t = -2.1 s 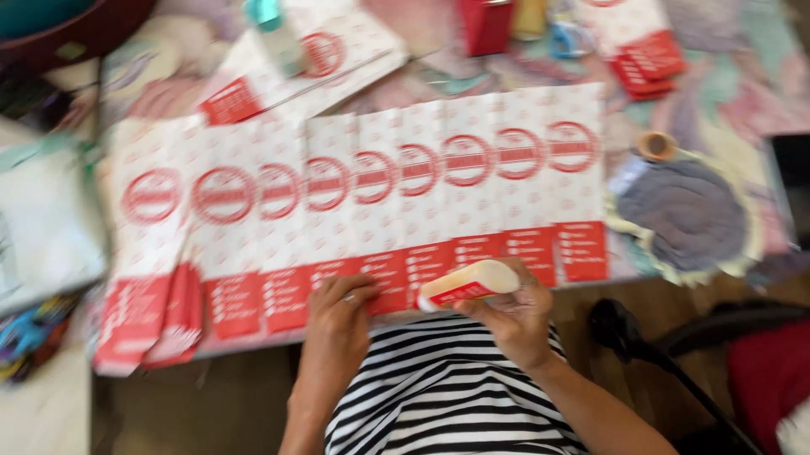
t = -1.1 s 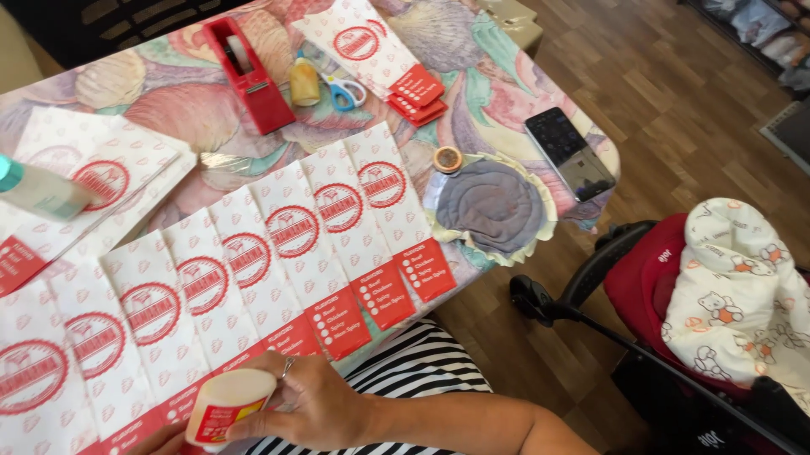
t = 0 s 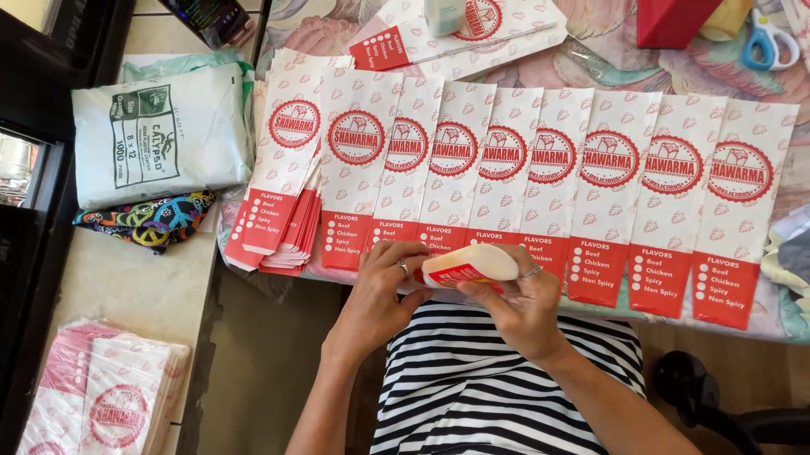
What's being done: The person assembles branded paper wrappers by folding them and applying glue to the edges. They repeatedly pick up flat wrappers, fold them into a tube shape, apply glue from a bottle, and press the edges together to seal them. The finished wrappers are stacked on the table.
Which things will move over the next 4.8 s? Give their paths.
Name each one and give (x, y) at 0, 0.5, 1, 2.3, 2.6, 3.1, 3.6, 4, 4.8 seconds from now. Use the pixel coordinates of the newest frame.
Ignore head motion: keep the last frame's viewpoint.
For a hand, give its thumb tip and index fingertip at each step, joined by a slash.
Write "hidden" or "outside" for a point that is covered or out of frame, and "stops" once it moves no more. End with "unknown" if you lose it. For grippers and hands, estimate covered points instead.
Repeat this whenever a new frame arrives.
white glue bottle with red label: (467, 267) (502, 272) (508, 275) (460, 254) (421, 254) (467, 252) (384, 243) (385, 242) (391, 247)
left hand: (428, 292)/(436, 262) (431, 277)/(434, 261) (412, 268)/(435, 262) (375, 274)/(374, 258) (364, 269)/(375, 259) (333, 260)/(348, 253) (324, 275)/(324, 257) (325, 274)/(324, 255) (309, 264)/(327, 255)
right hand: (460, 285)/(479, 255) (499, 291)/(519, 264) (506, 294)/(528, 267) (459, 273)/(477, 246) (414, 274)/(431, 244) (462, 270)/(482, 238) (375, 263)/(388, 231) (378, 262)/(390, 231) (382, 266)/(396, 235)

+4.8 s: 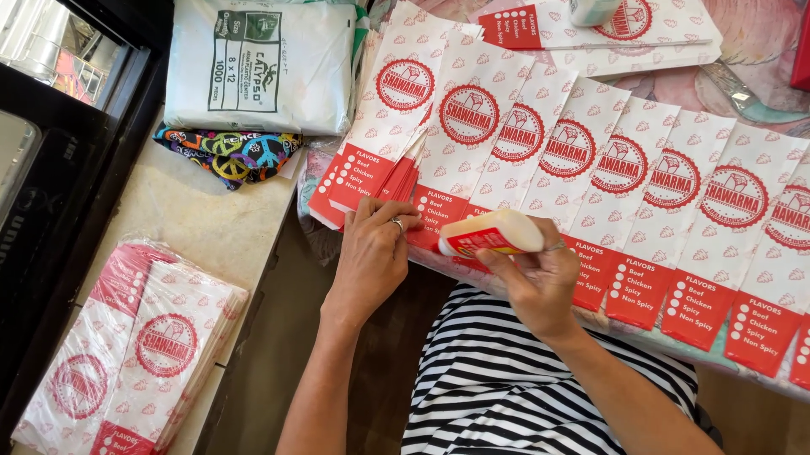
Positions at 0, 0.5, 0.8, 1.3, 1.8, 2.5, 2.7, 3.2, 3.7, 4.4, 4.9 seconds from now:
white glue bottle with red label: (489, 235) (510, 220) (736, 296) outside outside stops
red and white shawarma wrapper: (780, 262) (780, 262) (780, 262) (780, 262) (780, 262) (780, 262) (780, 262) (780, 262) (780, 262) outside (809, 256)
left hand: (399, 234)/(419, 229) (416, 250)/(444, 233) (470, 235)/(489, 225) outside outside outside outside outside outside (802, 366)/outside (770, 360)/(788, 354)
right hand: (480, 253)/(504, 225) (523, 241)/(539, 209) (797, 302)/(793, 275) outside outside outside outside outside outside outside outside

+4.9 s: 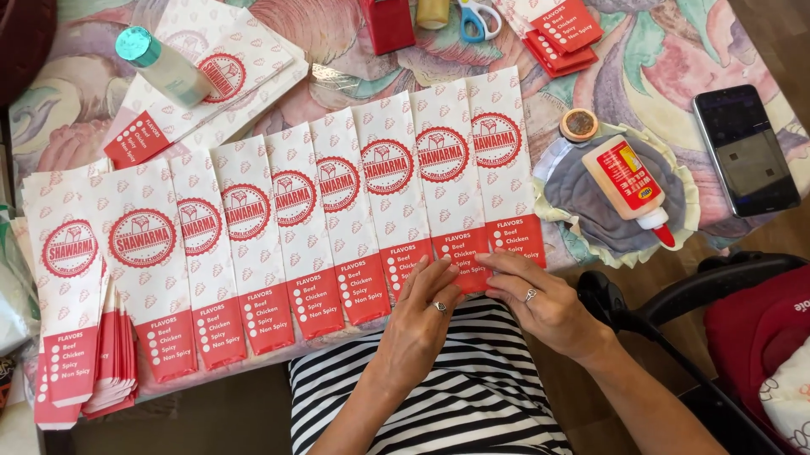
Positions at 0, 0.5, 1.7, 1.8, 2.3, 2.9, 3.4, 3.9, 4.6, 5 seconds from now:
left hand: (457, 296)/(457, 287) (456, 281)/(450, 285) (444, 289)/(450, 277) (435, 299)/(439, 286) (402, 317)/(398, 302) (395, 308)/(393, 311) (397, 297)/(391, 291) (407, 288)/(386, 277) (346, 330)/(338, 316) (355, 331)/(348, 325)
right hand: (489, 293)/(486, 282) (484, 276)/(488, 277) (478, 268)/(470, 266) (477, 273)/(463, 270) (433, 313)/(424, 296) (431, 302)/(428, 298) (414, 287)/(420, 279) (422, 291)/(419, 286) (361, 327)/(350, 317) (373, 323)/(367, 320)

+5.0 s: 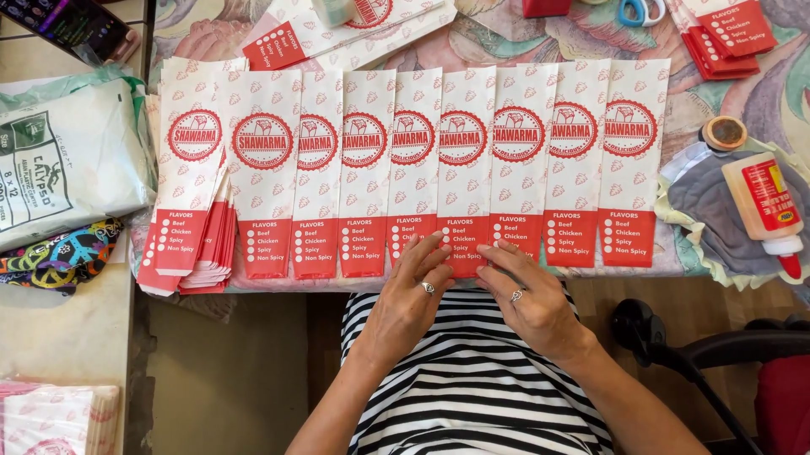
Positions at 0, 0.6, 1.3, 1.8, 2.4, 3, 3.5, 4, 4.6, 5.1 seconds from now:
left hand: (453, 278)/(450, 271) (451, 265)/(444, 269) (462, 257)/(443, 244) (441, 266)/(448, 259) (395, 277)/(392, 264) (394, 270)/(390, 273) (390, 266)/(385, 259) (390, 259)/(376, 252) (358, 280)/(352, 272) (341, 281)/(339, 273)
right hand: (476, 274)/(474, 270) (476, 263)/(485, 267) (479, 260)/(474, 248) (482, 258)/(474, 249) (418, 276)/(414, 266) (417, 268)/(423, 270) (412, 262)/(422, 257) (421, 263)/(422, 259) (398, 266)/(387, 255) (364, 278)/(361, 271)

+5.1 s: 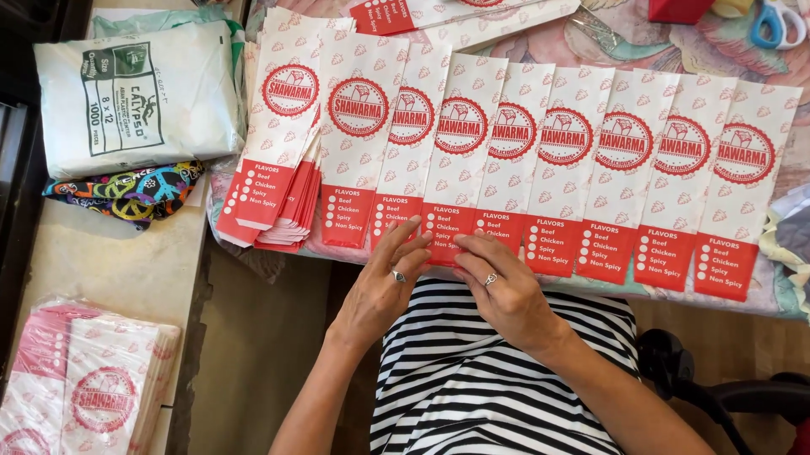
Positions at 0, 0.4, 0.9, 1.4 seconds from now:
left hand: (427, 265)/(428, 257) (427, 261)/(425, 257) (430, 251)/(423, 249) (449, 250)/(426, 239)
right hand: (454, 266)/(453, 259) (458, 262)/(461, 263) (449, 255)/(460, 253) (463, 250)/(459, 243)

